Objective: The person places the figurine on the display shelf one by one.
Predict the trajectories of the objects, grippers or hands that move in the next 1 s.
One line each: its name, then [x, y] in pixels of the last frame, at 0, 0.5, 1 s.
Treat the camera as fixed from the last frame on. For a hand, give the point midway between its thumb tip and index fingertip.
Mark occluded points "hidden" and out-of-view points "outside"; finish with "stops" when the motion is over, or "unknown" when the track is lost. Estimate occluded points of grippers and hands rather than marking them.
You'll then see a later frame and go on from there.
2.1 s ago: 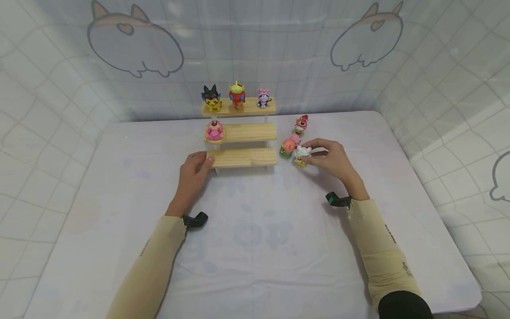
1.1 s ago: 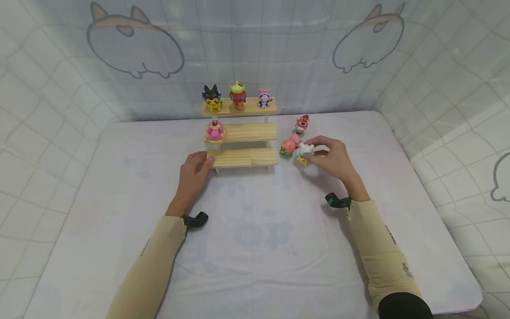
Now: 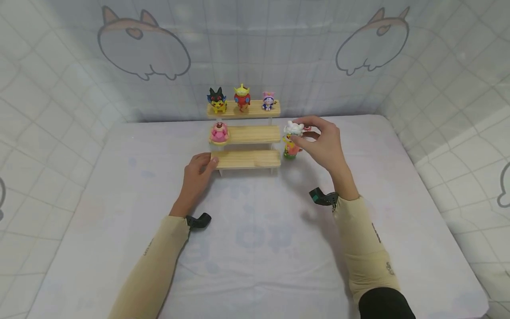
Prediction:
yellow figurine with white hat: [293, 133] [259, 128] [245, 126]
right hand: [288, 130] [253, 126] [236, 123]

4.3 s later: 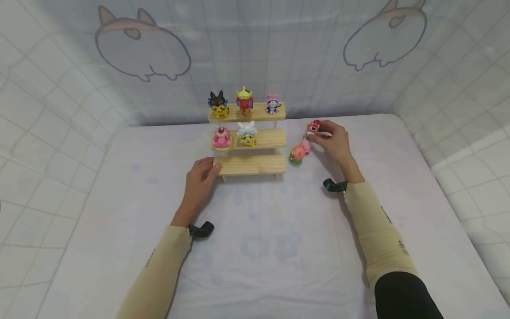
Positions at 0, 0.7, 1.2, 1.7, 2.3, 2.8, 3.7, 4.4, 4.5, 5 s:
pink bear figurine with strawberry hat: [313, 128] [318, 117] [298, 124] [276, 129] stops
right hand: [307, 129] [313, 118] [291, 127] [268, 132] [278, 127] [302, 119] [299, 145] [299, 146] [299, 146] [301, 142]

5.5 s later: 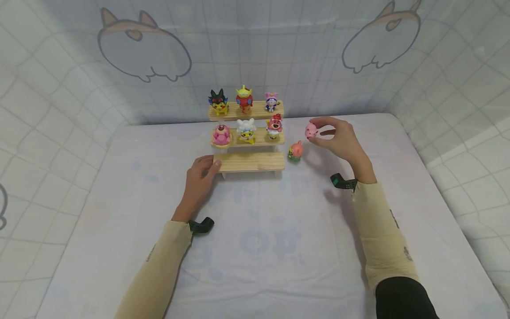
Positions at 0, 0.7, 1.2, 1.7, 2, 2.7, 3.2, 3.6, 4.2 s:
small pink pig figurine: [311, 131] [296, 148] [268, 158] [250, 162] stops
right hand: [305, 131] [289, 149] [260, 160] [241, 163] [240, 164] [253, 161] [295, 143] [297, 142] [291, 151]

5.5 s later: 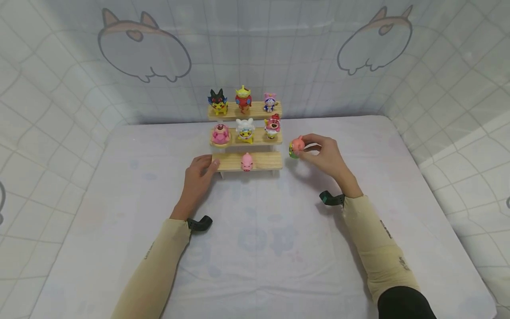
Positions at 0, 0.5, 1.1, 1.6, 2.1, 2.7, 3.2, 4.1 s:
green figurine with coral hat: [296, 147] [291, 149] [276, 155] stops
right hand: [291, 146] [285, 148] [273, 154] [270, 155] stops

